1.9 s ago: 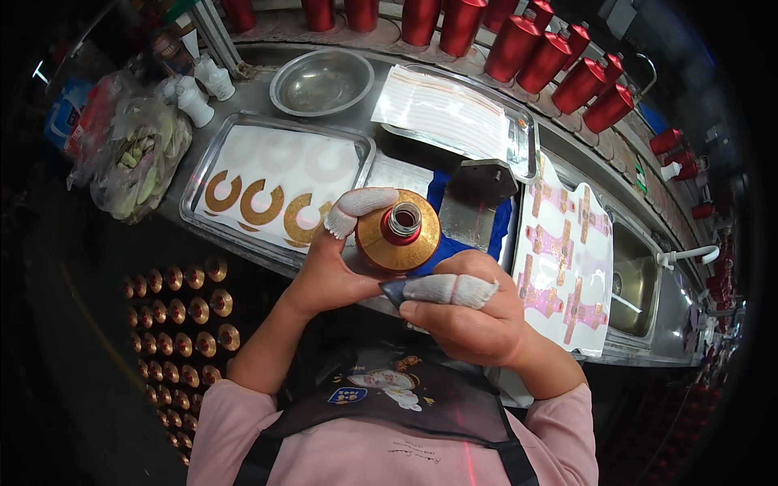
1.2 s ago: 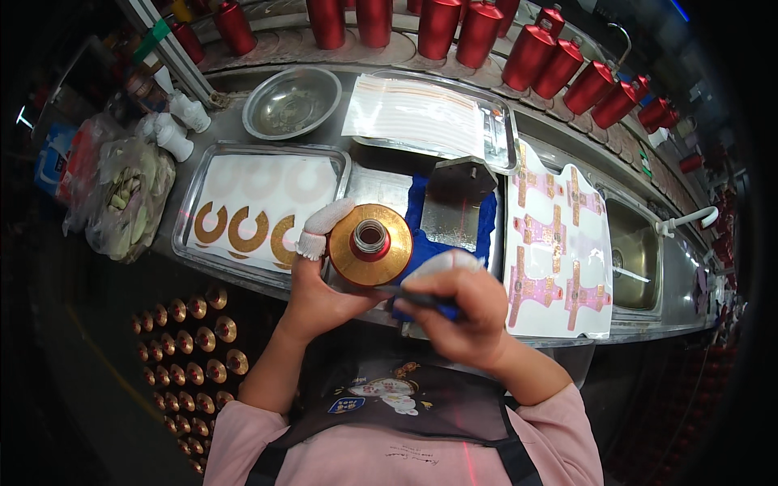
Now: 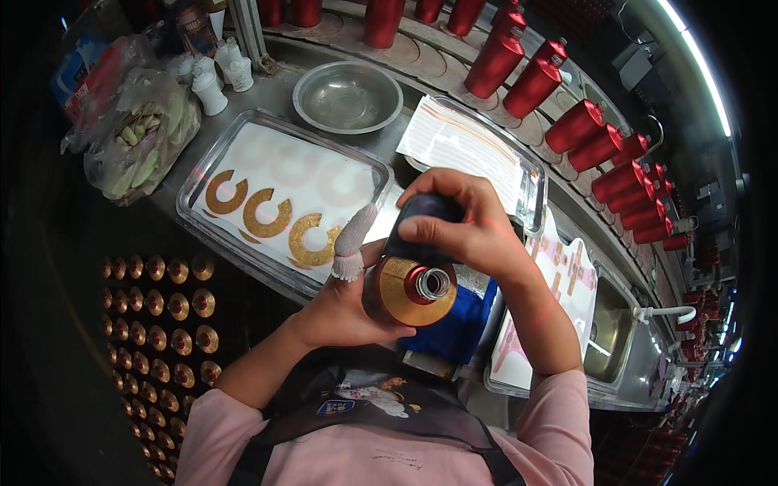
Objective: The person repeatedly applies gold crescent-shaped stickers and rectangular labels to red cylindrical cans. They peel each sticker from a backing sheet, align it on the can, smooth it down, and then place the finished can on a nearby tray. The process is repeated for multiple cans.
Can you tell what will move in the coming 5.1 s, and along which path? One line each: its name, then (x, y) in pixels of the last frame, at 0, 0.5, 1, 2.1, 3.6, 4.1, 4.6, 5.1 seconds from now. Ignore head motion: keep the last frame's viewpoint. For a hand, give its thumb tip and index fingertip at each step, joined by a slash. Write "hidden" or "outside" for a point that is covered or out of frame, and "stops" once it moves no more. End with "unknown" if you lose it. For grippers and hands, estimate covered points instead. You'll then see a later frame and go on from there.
red bottle with gold shoulder: (410, 289) (399, 285) (394, 258) (486, 335) (489, 323) stops
dark blue scraper card: (423, 228) (479, 288) (363, 312) hidden (562, 272) (542, 325) (516, 374) (488, 416)
thin gold sticker strip: hidden hidden hidden hidden (564, 220) (482, 368) (450, 366) (458, 364)
left hand: (412, 333)/(406, 238) (424, 324)/(413, 248) (421, 290)/(374, 231) (507, 324)/(484, 262) (557, 200)/(574, 181) (462, 356)/(470, 318) (420, 355)/(421, 312) (438, 365)/(450, 304)
right hand: (406, 228)/(409, 207) (456, 285)/(465, 278) (386, 309)/(381, 304) (454, 389)/(496, 343) (562, 241)/(568, 203) (502, 375)/(503, 377) (478, 377)/(482, 381) (488, 373)/(490, 378)

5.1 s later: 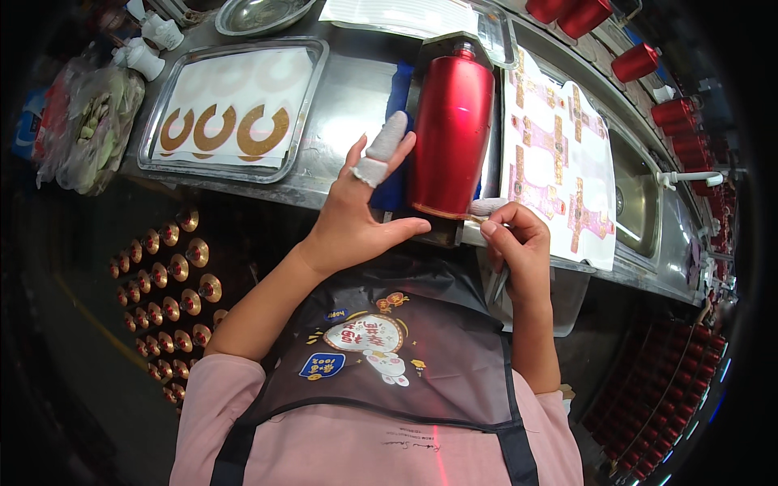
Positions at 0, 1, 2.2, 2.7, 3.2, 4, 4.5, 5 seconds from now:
dark blue scraper card: (498, 282) (506, 286) (493, 277) (489, 274) (486, 270) (494, 289) (491, 277) (479, 278)
left hand: (416, 215)/(406, 131) (417, 201)/(392, 120) (393, 232)/(408, 203) (387, 230)/(410, 203) (405, 227)/(442, 209) (389, 238)/(401, 198) (401, 227)/(429, 205) (426, 212)/(444, 163)
right hand: (485, 220)/(490, 229) (497, 224)/(499, 234) (485, 218)/(489, 227) (482, 216)/(486, 224) (479, 214)/(482, 222) (480, 228)/(486, 234) (477, 215)/(484, 224) (462, 220)/(468, 223)

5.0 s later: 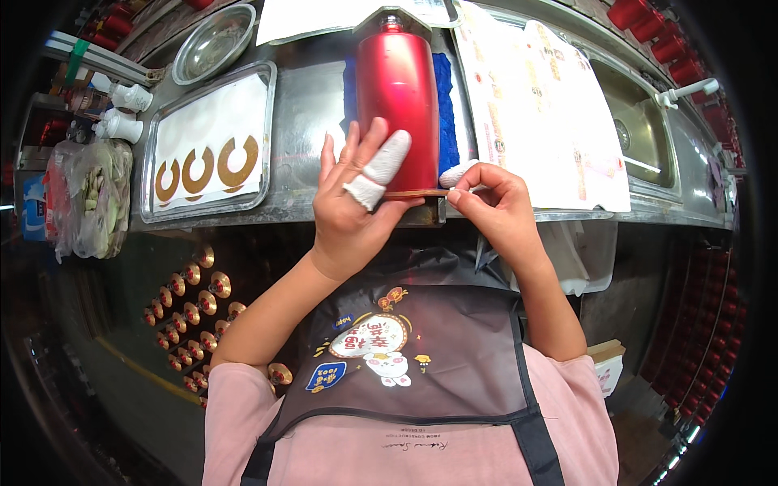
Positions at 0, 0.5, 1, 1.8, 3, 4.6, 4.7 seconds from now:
dark blue scraper card: (485, 253) (496, 257) (502, 259) (488, 255) (487, 250) (494, 252) (498, 252)
left hand: (410, 199)/(407, 143) (387, 226)/(386, 189) (383, 228)/(386, 194) (404, 204)/(391, 144) (416, 196)/(427, 152) (391, 215)/(372, 162) (386, 219)/(369, 169)
right hand: (450, 196)/(457, 198) (463, 198)/(471, 199) (466, 199)/(474, 203) (449, 202)/(457, 202) (452, 197)/(457, 196) (454, 197)/(460, 200) (456, 198)/(462, 200)

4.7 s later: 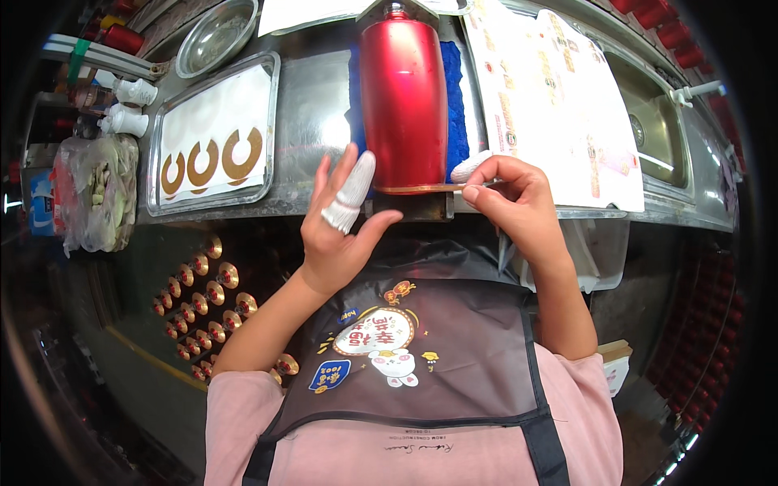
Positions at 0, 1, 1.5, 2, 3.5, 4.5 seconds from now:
dark blue scraper card: (506, 250) (498, 246) (500, 250) (495, 244) (445, 265) (415, 255)
thin gold sticker strip: (419, 188) (442, 186) (420, 190) (442, 187) (407, 189) (392, 190)
left hand: (391, 213)/(372, 161) (419, 193)/(430, 151) (388, 222)/(379, 183) (400, 205)/(423, 184) (390, 192)/(380, 144) (382, 217)/(381, 184)
right hand: (463, 192)/(470, 195) (460, 189)/(467, 190) (464, 189)/(470, 193) (462, 185)/(465, 190) (430, 200)/(442, 168) (403, 195)/(431, 146)

